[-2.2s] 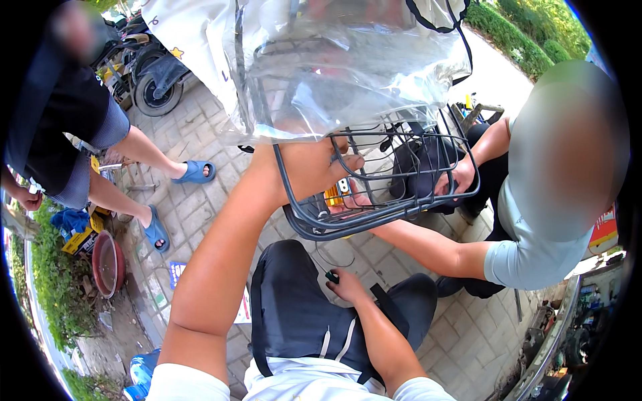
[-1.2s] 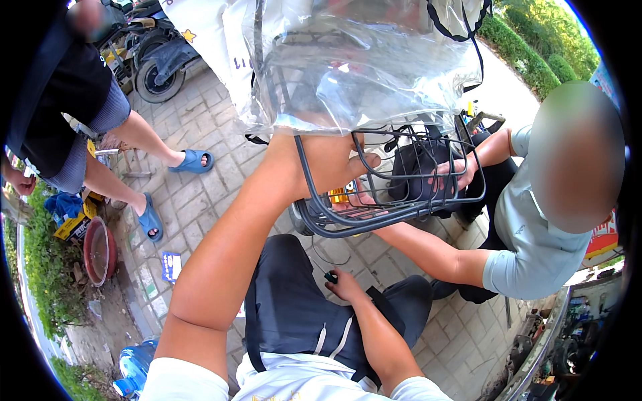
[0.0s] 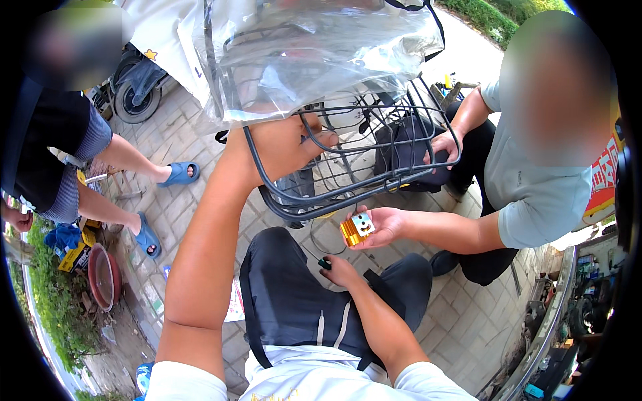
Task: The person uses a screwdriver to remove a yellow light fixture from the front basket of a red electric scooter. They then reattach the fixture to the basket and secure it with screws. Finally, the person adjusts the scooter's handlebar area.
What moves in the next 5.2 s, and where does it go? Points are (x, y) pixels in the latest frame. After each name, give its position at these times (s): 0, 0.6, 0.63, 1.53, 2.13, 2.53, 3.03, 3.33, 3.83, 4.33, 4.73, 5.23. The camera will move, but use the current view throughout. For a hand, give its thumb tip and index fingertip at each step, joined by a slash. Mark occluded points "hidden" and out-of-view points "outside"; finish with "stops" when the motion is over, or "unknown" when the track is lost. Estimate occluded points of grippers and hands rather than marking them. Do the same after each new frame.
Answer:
gold LED light with bracket and cable: (357, 229) (357, 229) (357, 229) (354, 217) (343, 214) (345, 216) (346, 214) (346, 215) (347, 249) (353, 261) stops
green-handled screwdriver: (325, 264) (357, 254) (357, 248) (370, 158) (370, 158) (370, 158) (370, 158) (370, 158) (370, 158) (370, 158) (378, 177) (391, 212)
left hand: (331, 140)/(310, 135) (330, 146)/(311, 139) (329, 147)/(310, 140) (333, 142)/(317, 135) (327, 139)/(313, 131) (326, 139)/(315, 131) (319, 139)/(311, 129) (320, 141)/(312, 130) (323, 138)/(313, 129) (331, 150)/(315, 138) (342, 171)/(314, 140) (320, 179)/(307, 151)
right hand: (321, 271)/(325, 259) (341, 267)/(371, 252) (348, 264)/(386, 250) (335, 232)/(363, 215) (324, 230)/(357, 212) (324, 229)/(357, 213) (325, 229)/(359, 213) (327, 230)/(359, 212) (344, 260)/(355, 240) (350, 252)/(352, 250) (356, 193)/(361, 192) (359, 187)/(365, 190)

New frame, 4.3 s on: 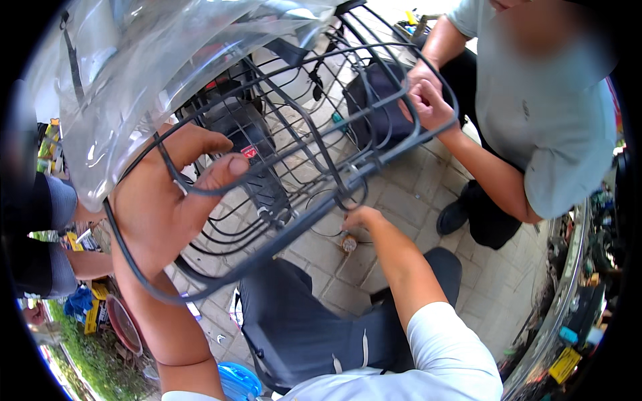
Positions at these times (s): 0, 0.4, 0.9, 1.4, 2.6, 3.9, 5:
green-handled screwdriver: (339, 120) (352, 143) (376, 189) (410, 263) (356, 326) (393, 299) (366, 324)
left hand: (243, 162)/(221, 149) (263, 192)/(218, 154) (250, 200)/(223, 165) (265, 186)/(266, 160) (287, 200)/(297, 200) (286, 196)/(299, 190) (285, 203)/(295, 192)
right hand: (348, 231)/(351, 227) (339, 163)/(344, 160) (340, 156)/(348, 157) (440, 187)/(429, 186) (358, 312)/(365, 285) (369, 281)/(388, 251) (384, 306)/(374, 276)

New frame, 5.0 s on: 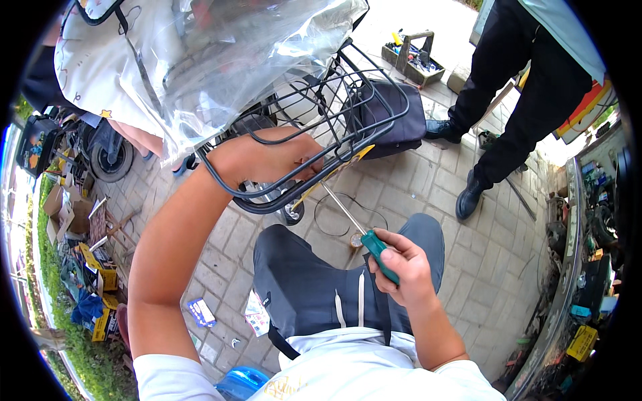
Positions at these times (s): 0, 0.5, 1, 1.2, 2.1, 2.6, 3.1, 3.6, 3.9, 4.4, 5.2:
green-handled screwdriver: (370, 241) (368, 236) (370, 237) (364, 236) hidden hidden hidden hidden hidden (467, 233) (358, 158)
silver open-end wrench: hidden hidden hidden hidden hidden hidden hidden hidden (576, 327) (449, 195) (296, 186)
left hand: (305, 176)/(312, 169) (310, 171)/(310, 175) (314, 163)/(312, 180) (310, 165)/(305, 180) (530, 196)/(515, 211) (596, 259)/(587, 266) (575, 259)/(567, 266) unknown
right hand: (386, 252)/(375, 233) (378, 248)/(370, 221) (381, 244)/(357, 237) (372, 239)/(354, 242) unknown

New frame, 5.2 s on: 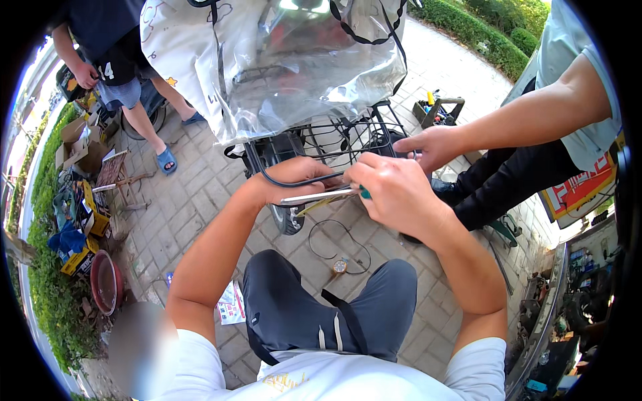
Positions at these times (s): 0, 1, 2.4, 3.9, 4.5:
green-handled screwdriver: (362, 191) (386, 272) (356, 255) (363, 248) (361, 249)
silver open-end wrench: (313, 197) (326, 165) (342, 174) (337, 168) (334, 162)
left hand: (324, 193)/(333, 189) (333, 181)/(318, 183) (344, 186)/(328, 192) (338, 184)/(327, 184) (335, 181)/(324, 182)
right hand: (366, 194)/(361, 185) (371, 276)/(373, 258) (370, 258)/(356, 249) (382, 271)/(385, 256) (381, 276)/(386, 261)

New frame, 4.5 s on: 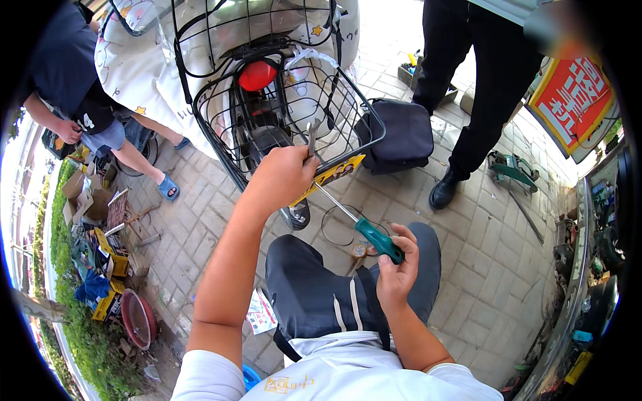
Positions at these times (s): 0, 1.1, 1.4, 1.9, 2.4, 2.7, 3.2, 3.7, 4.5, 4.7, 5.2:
green-handled screwdriver: (364, 227) (365, 228) (360, 233) (357, 234) (356, 235) (356, 234) (356, 244) (370, 245) hidden hidden hidden
silver open-end wrench: (312, 140) (312, 137) (312, 137) (315, 133) (315, 135) (315, 136) (317, 136) (315, 138) (315, 140) (308, 147) (305, 156)
right hand: (392, 251)/(395, 234) (389, 250)/(395, 234) (382, 249)/(380, 236) (336, 203)/(331, 216) (323, 197)/(331, 210) (318, 192)/(324, 198) (312, 186)/(315, 187) (333, 194)/(334, 196) (373, 251)/(376, 254) (368, 249)/(370, 253) (367, 250)/(369, 255)

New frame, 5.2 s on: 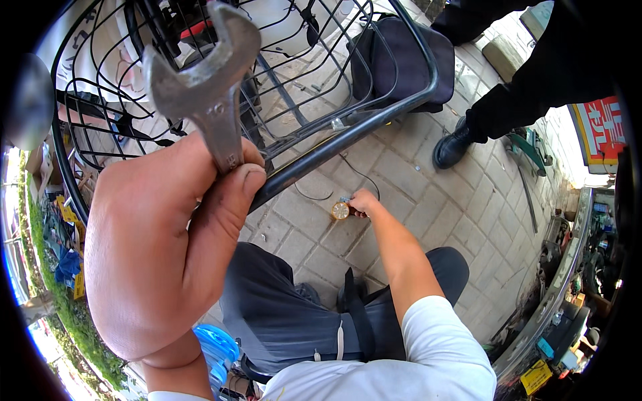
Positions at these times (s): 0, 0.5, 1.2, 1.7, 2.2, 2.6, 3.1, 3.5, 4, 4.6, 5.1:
gold LED light with bracket and cable: (340, 211) (340, 211) (340, 211) (340, 211) (335, 211) (328, 195) (296, 259) (286, 272) (287, 282) (307, 286) (314, 296)
green-handled screwdriver: hidden hidden hidden hidden (388, 210) (371, 205) (335, 232) (339, 240) (335, 254) (342, 264) (344, 270)
silver open-end wrench: (221, 135) (224, 136) (239, 126) (232, 120) (224, 114) (259, 98) (290, 73) (296, 51) (292, 55) (242, 60) (270, 76)
small silver screw: hidden hidden hidden (342, 200) (339, 200) (334, 180) (306, 216) (293, 229) (297, 233) (305, 236) (307, 244)
left hand: (231, 173)/(236, 171) (234, 177)/(238, 174) (238, 175)/(234, 175) (235, 173)/(235, 172) (232, 167)/(229, 165) (237, 166)/(237, 165) (266, 153)/(247, 159) (267, 150)/(251, 160) (265, 149)/(252, 157) (248, 132)/(233, 139) (255, 156)/(243, 158)
right hand: (347, 202)/(350, 207) (353, 203)/(353, 206) (346, 203)/(352, 207) (349, 203)/(346, 197) (343, 200)/(344, 196) (343, 184)/(342, 179) (310, 216)/(304, 210) (299, 231)/(287, 224) (305, 237)/(292, 231) (311, 239)/(300, 230) (312, 245)/(303, 236)

